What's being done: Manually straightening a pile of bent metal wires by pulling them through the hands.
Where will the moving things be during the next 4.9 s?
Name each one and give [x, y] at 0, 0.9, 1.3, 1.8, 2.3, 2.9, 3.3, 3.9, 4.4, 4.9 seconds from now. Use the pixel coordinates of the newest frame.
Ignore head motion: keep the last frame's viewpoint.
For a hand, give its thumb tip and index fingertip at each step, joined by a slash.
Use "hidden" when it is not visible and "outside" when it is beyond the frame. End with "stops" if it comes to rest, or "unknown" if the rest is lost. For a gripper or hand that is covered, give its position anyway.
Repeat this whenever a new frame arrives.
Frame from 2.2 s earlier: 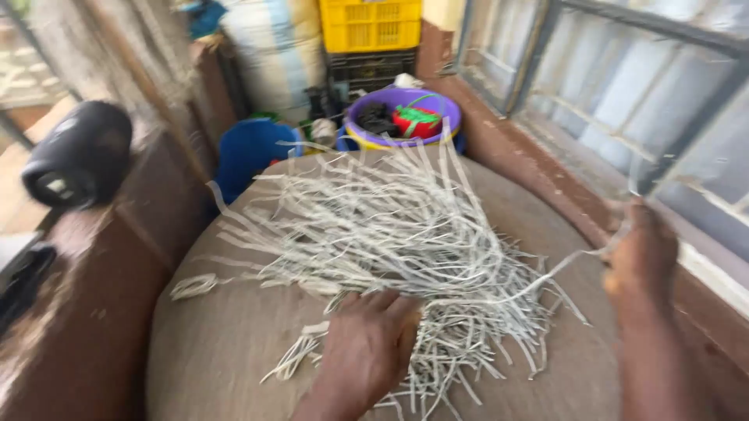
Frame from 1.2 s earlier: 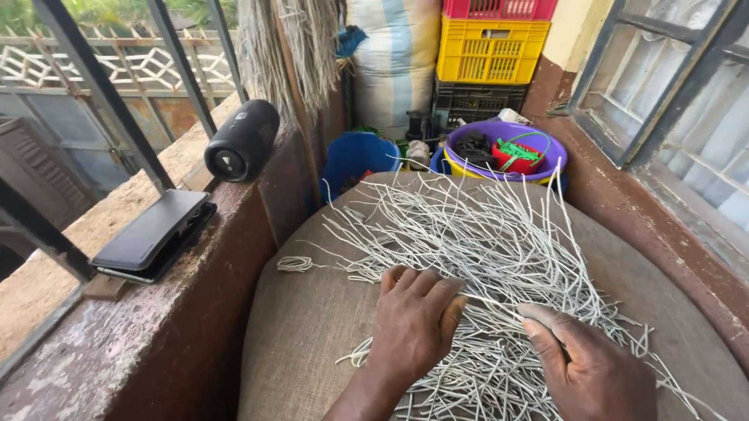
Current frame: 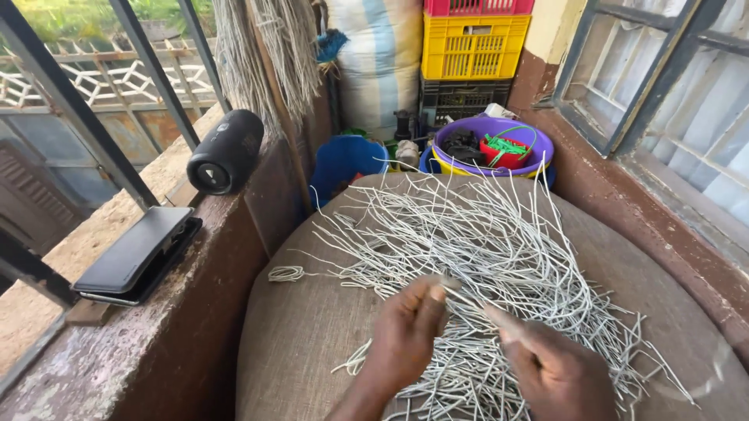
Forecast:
bent grey metal wire: [491, 313] [488, 313] [504, 319] [502, 315] [504, 315] [502, 318] [502, 315] [507, 319] [504, 314] [493, 298]
left hand: [439, 290]/[463, 294] [433, 287]/[454, 292] [422, 283]/[446, 285] [418, 282]/[442, 286] [419, 282]/[442, 287] [420, 286]/[443, 288] [421, 285]/[444, 288] [418, 285]/[441, 288] [421, 282]/[445, 289] [422, 286]/[437, 278]
right hand: [509, 338]/[493, 304] [503, 344]/[516, 284] [486, 359]/[514, 280] [479, 357]/[503, 285] [509, 349]/[522, 311] [471, 371]/[512, 286] [491, 366]/[529, 292] [590, 282]/[539, 207] [644, 289]/[536, 210] [500, 313]/[492, 291]

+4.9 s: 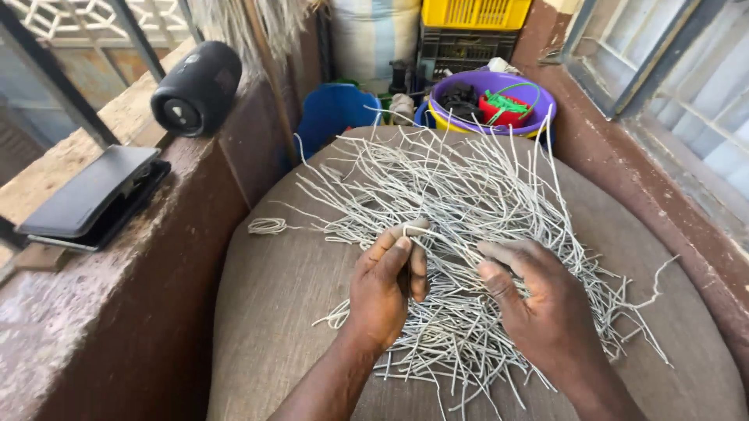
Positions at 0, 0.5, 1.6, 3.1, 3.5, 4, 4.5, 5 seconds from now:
bent grey metal wire: [480, 260] [515, 268] [545, 317] [546, 305] [513, 276] [514, 271] [504, 278] [483, 291]
left hand: [406, 246]/[423, 239] [437, 265]/[416, 295] [474, 319]/[470, 314] [474, 309]/[481, 294] [431, 278]/[445, 281] [436, 269]/[442, 285] [431, 268]/[430, 276] [413, 269]/[413, 273]
right hand: [486, 276]/[479, 253] [533, 281]/[535, 260] [566, 327]/[571, 343] [568, 309]/[569, 296] [526, 274]/[521, 337] [532, 280]/[528, 294] [510, 272]/[565, 306] [496, 306]/[486, 290]

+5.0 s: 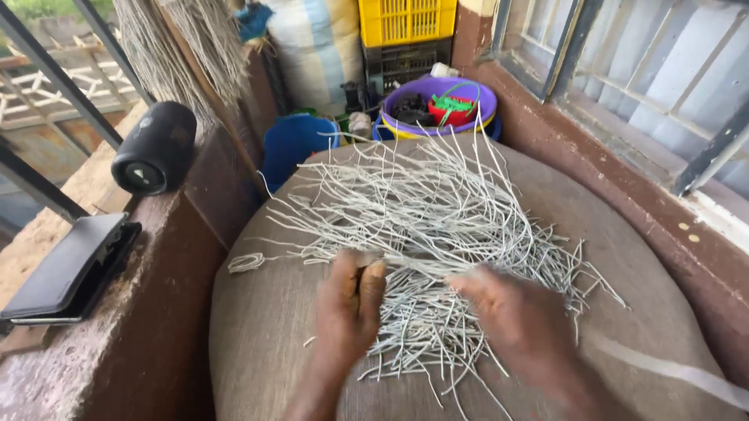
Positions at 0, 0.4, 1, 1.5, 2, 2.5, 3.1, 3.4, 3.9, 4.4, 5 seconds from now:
bent grey metal wire: [447, 276] [414, 300] [424, 299] [426, 315] [453, 317] [480, 313] [527, 304] [498, 297] [493, 286] [478, 279] [486, 275]
left hand: [379, 269]/[380, 273] [365, 262]/[373, 262] [377, 263]/[384, 263] [387, 273]/[391, 279] [404, 273]/[404, 285] [440, 301]/[448, 275] [445, 325]/[461, 316] [419, 328]/[429, 323] [426, 298]/[431, 295] [425, 271]/[451, 271] [428, 282]/[445, 268]
right hand: [463, 288]/[453, 275] [433, 315]/[419, 285] [432, 325]/[421, 286] [432, 338]/[421, 303] [462, 339]/[455, 316] [495, 336]/[477, 301] [543, 309]/[534, 309] [513, 298]/[516, 299] [509, 294]/[504, 290] [486, 292]/[485, 272] [529, 308]/[493, 260]

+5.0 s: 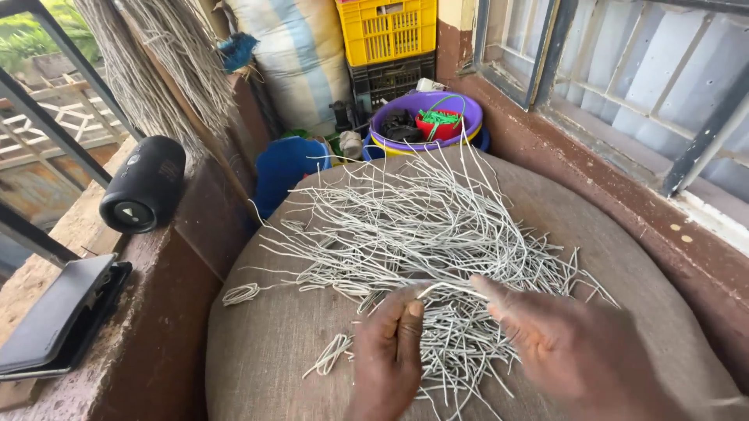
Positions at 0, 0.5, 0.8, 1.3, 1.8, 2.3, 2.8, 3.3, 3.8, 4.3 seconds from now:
bent grey metal wire: [477, 294] [459, 302] [418, 301] [429, 299] [469, 329] [497, 313] [449, 324] [418, 321] [469, 283] [426, 306]
left hand: [419, 305]/[436, 288] [396, 325]/[421, 293] [395, 303]/[406, 271] [399, 292]/[414, 272] [460, 338]/[462, 297] [425, 315]/[423, 316] [374, 298]/[399, 316] [337, 297]/[362, 279] [402, 312]/[402, 336] [356, 302]/[382, 291]
right hand: [523, 323]/[482, 278] [497, 324]/[455, 299] [435, 346]/[430, 301] [446, 333]/[434, 286] [474, 330]/[490, 342] [508, 318]/[501, 319] [454, 330]/[453, 361] [433, 338]/[419, 349] [512, 287]/[488, 280] [452, 340]/[435, 305]

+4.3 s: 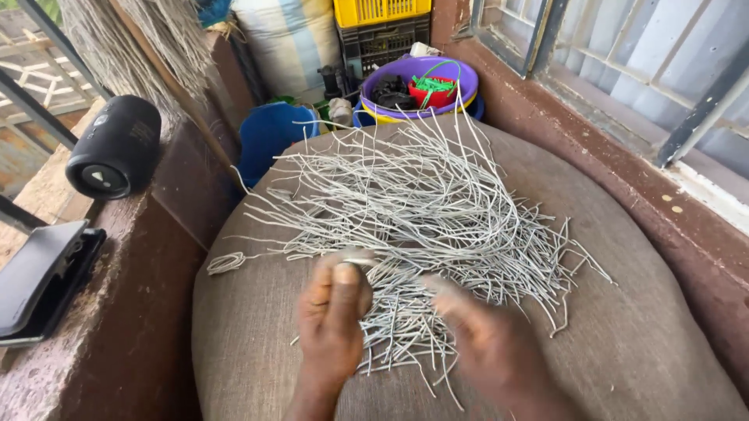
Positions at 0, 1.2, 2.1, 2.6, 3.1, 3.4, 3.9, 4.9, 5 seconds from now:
bent grey metal wire: [419, 277] [429, 281] [490, 256] [493, 255] [487, 255] [475, 253] [484, 265] [456, 289] [430, 292]
left hand: [347, 272]/[374, 262] [359, 273]/[382, 252] [409, 288]/[430, 282] [421, 304]/[431, 302] [408, 299]/[421, 304] [401, 279]/[422, 275] [393, 294]/[380, 316] [416, 289]/[417, 312] [398, 278]/[419, 297]
right hand: [444, 311]/[427, 277] [455, 316]/[439, 274] [533, 271]/[505, 244] [536, 261]/[501, 242] [527, 268]/[500, 249] [503, 269]/[486, 244] [527, 280]/[494, 252] [469, 300]/[469, 291] [444, 322]/[435, 292]

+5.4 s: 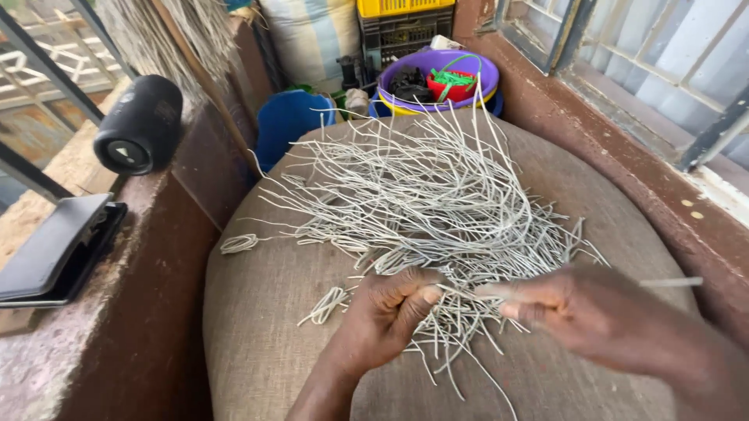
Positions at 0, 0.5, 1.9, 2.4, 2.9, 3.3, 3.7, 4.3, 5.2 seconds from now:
bent grey metal wire: [482, 297] [428, 294] [426, 302] [428, 304] [487, 308] [478, 297] [468, 285] [429, 297] [437, 305]
left hand: [437, 295]/[450, 288] [393, 264]/[423, 262] [400, 268]/[419, 265] [403, 264]/[425, 265] [451, 334]/[460, 339] [463, 311]/[460, 283] [433, 293]/[436, 284] [416, 274]/[436, 271] [412, 286]/[435, 277]
right hand: [516, 308]/[477, 295] [439, 308]/[464, 347] [438, 312]/[480, 347] [440, 323]/[473, 357] [513, 292]/[534, 323] [484, 306]/[521, 324] [496, 290]/[523, 326] [444, 324]/[441, 370] [459, 333]/[458, 378]

